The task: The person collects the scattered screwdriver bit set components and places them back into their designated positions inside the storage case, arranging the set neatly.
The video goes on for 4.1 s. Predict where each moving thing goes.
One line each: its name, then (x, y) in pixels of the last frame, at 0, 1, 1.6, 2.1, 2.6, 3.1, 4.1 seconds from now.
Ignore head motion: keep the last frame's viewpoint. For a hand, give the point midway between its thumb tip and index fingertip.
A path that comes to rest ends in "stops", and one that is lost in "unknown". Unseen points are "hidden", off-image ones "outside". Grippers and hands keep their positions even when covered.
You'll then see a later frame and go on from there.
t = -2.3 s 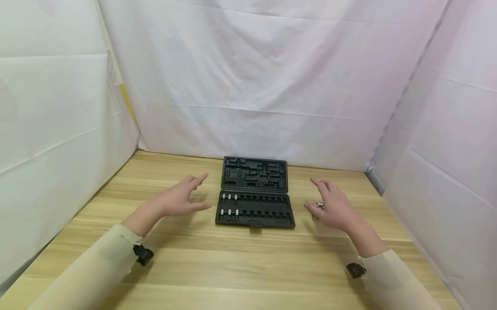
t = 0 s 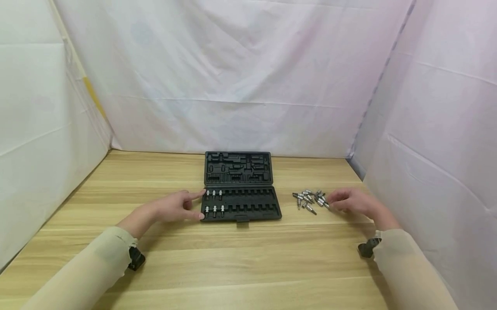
silver screwdriver bit socket: (324, 203) (328, 207) (306, 190) (282, 182) (270, 180) (259, 176) (239, 182)
right hand: (330, 206) (334, 211) (310, 193) (284, 182) (268, 179) (257, 174) (238, 182)

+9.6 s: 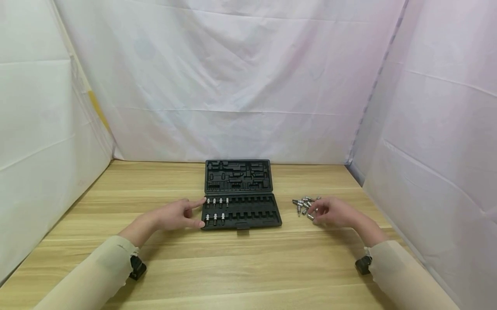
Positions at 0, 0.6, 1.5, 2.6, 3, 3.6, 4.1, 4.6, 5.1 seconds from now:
silver screwdriver bit socket: (311, 217) (307, 216) (296, 205) (259, 190) (246, 190) (236, 192) (234, 198) stops
right hand: (313, 221) (309, 220) (296, 207) (259, 190) (246, 191) (236, 193) (234, 199) stops

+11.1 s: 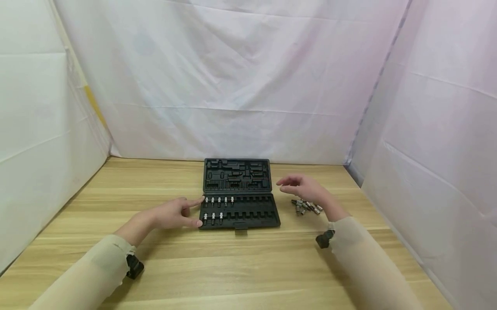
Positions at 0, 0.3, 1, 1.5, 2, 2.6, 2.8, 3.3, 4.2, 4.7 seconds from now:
silver screwdriver bit socket: (302, 210) (302, 210) (303, 211) (303, 210) (289, 198) (268, 190) (261, 189) (248, 189) (239, 199) (238, 201)
right hand: (280, 187) (296, 199) (306, 215) (305, 213) (289, 198) (268, 188) (260, 188) (246, 190) (238, 199) (238, 200)

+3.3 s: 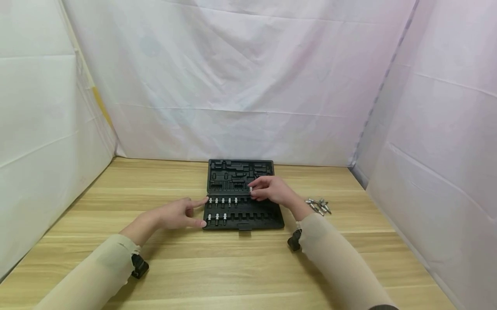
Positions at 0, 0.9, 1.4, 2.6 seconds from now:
silver screwdriver bit socket: (252, 190) (243, 200) stops
right hand: (250, 191) (241, 200) stops

